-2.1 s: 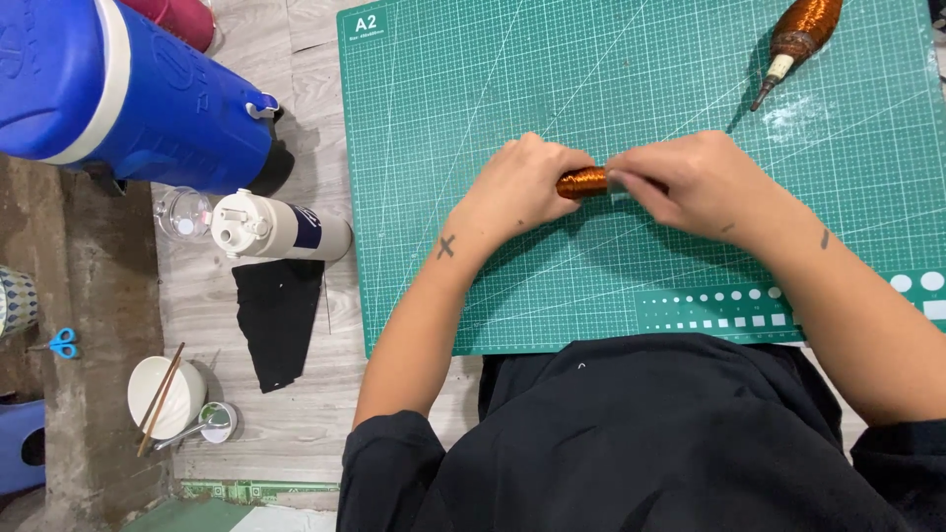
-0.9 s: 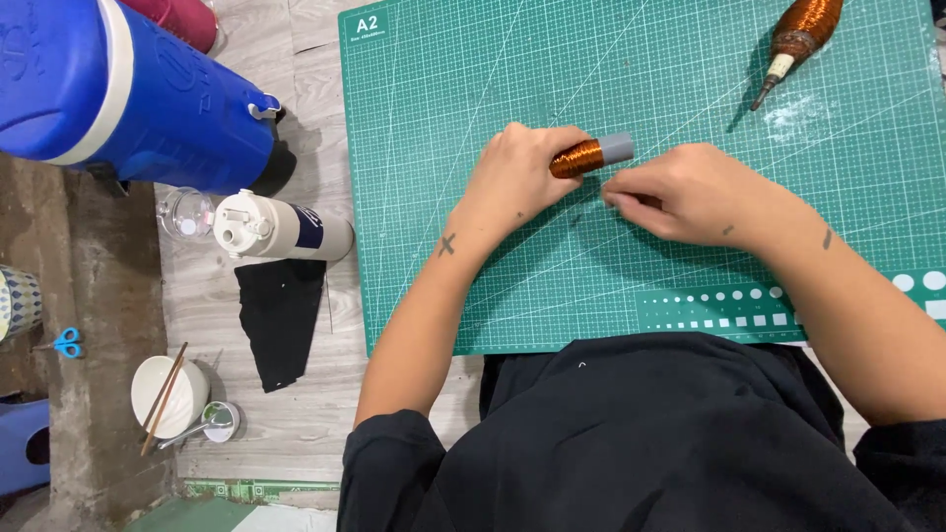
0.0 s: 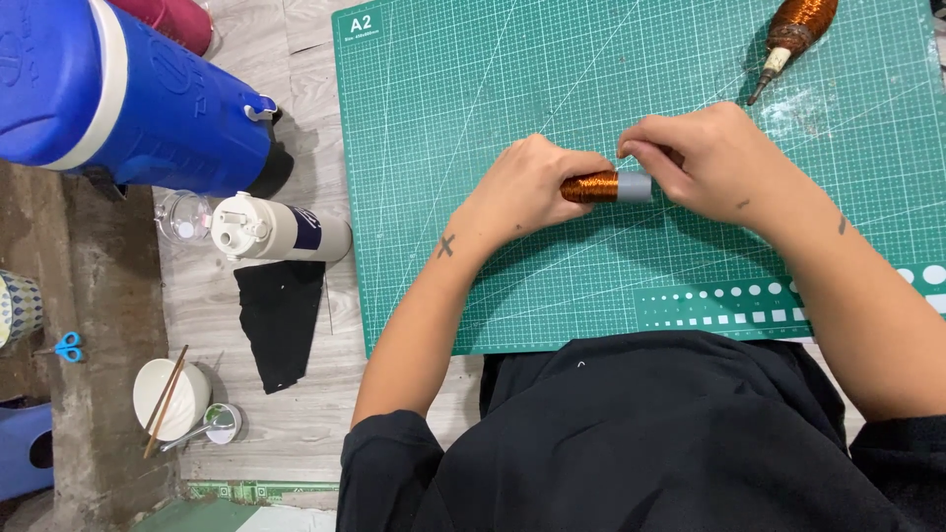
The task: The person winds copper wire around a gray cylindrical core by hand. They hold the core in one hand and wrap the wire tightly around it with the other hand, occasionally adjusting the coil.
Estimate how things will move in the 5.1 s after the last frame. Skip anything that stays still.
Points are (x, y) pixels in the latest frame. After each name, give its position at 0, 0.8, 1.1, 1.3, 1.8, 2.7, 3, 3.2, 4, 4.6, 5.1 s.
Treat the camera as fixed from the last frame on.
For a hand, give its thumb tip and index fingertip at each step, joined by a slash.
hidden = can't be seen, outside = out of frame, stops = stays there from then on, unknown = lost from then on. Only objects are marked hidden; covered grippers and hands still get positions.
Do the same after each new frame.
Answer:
gray tube wound with copper wire: (585, 188) (580, 182) (567, 166) (570, 183) (552, 146) (580, 186) (569, 166) (573, 172) (569, 153) (587, 196) (550, 144)
left hand: (589, 197)/(601, 183) (579, 198)/(600, 170) (561, 178)/(570, 157) (565, 191)/(571, 178) (560, 170)/(578, 111) (564, 193)/(584, 166) (577, 181)/(588, 152) (569, 178)/(581, 153) (608, 180)/(604, 135) (586, 207)/(600, 187) (562, 160)/(569, 121)
right hand: (641, 149)/(630, 149) (651, 174)/(619, 167) (615, 206)/(618, 210) (627, 182)/(609, 180) (624, 197)/(603, 190) (639, 157)/(625, 155) (637, 190)/(614, 187) (636, 190)/(621, 194) (634, 169)/(624, 173) (640, 162)/(622, 157) (618, 195)/(598, 191)

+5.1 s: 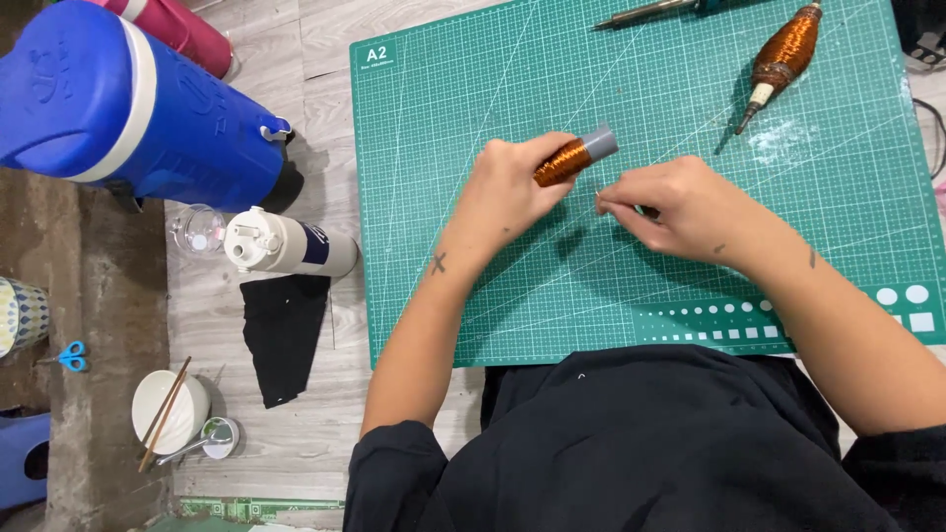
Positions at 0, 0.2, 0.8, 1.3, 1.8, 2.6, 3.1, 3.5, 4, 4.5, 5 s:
gray tube wound with copper wire: (559, 164) (578, 184) (591, 209) (590, 196) (584, 172) (588, 181) (584, 172) (593, 176) (589, 171) (587, 174) (575, 161)
left hand: (570, 180)/(578, 143) (575, 197)/(583, 168) (580, 223)/(601, 191) (620, 220)/(622, 166) (609, 181)/(617, 150) (610, 194)/(620, 165) (595, 152)/(620, 157) (618, 174)/(620, 169) (611, 163)/(620, 167) (614, 170)/(609, 164) (597, 154)/(602, 153)
right hand: (623, 213)/(603, 210) (626, 200)/(612, 194) (643, 184)/(627, 180) (641, 177)/(627, 173) (643, 167)/(629, 164) (633, 179)/(632, 169) (643, 152)/(634, 159) (624, 159)/(633, 168) (620, 174)/(646, 166) (627, 165)/(630, 142) (623, 183)/(629, 153)

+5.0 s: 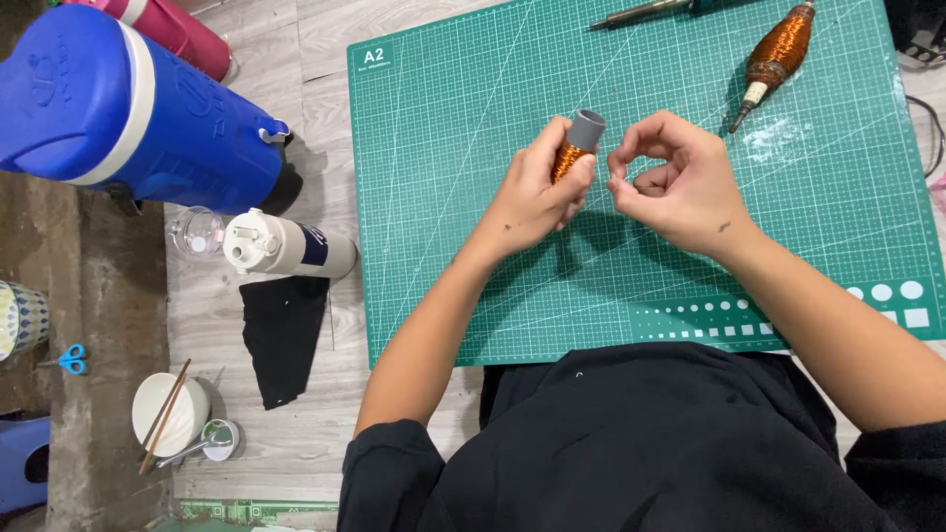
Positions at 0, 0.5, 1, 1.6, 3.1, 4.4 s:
gray tube wound with copper wire: (569, 161) (540, 147) (583, 195) (539, 146) (531, 136) (498, 116)
left hand: (591, 155)/(595, 154) (567, 145)/(566, 130) (585, 214)/(597, 176) (573, 138)/(576, 118) (559, 130)/(561, 112) (518, 102)/(530, 87)
right hand: (617, 183)/(622, 154) (606, 174)/(593, 186) (623, 163)/(613, 161) (613, 163)/(595, 174) (617, 168)/(607, 149) (606, 178)/(590, 164)

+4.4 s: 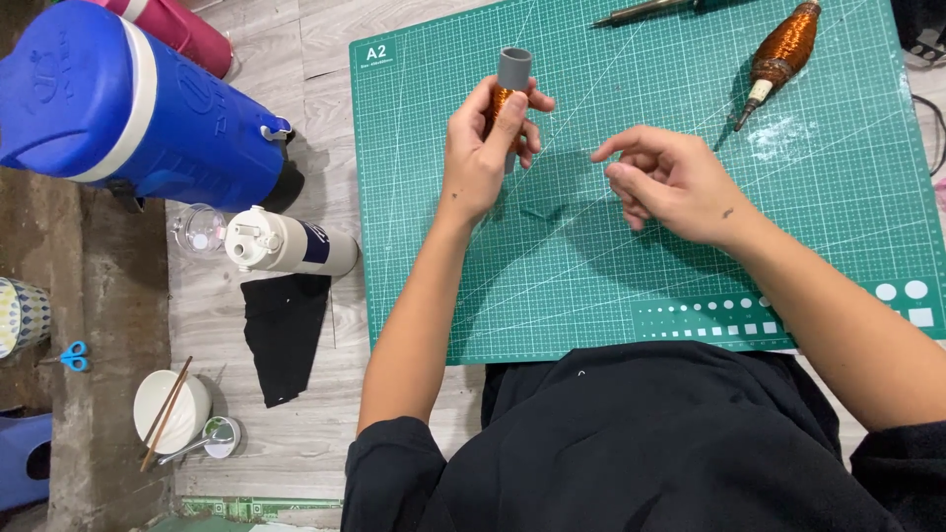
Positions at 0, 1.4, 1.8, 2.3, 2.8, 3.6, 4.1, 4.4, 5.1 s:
gray tube wound with copper wire: (503, 112) (556, 147) (542, 134) (536, 147) (588, 188) (577, 185) (563, 166) (590, 192) (600, 184)
left hand: (523, 98)/(535, 83) (586, 141)/(589, 122) (566, 134)/(570, 127) (557, 156)/(553, 134) (594, 213)/(597, 177) (565, 199)/(578, 172) (561, 181)/(563, 157) (569, 199)/(586, 173) (580, 185)/(594, 163)
right hand: (611, 175)/(595, 161) (598, 170)/(576, 138) (598, 174)/(581, 188) (594, 173)/(589, 190) (620, 155)/(614, 165) (623, 155)/(615, 175) (603, 207)/(610, 222) (621, 153)/(616, 168) (630, 160)/(635, 175)

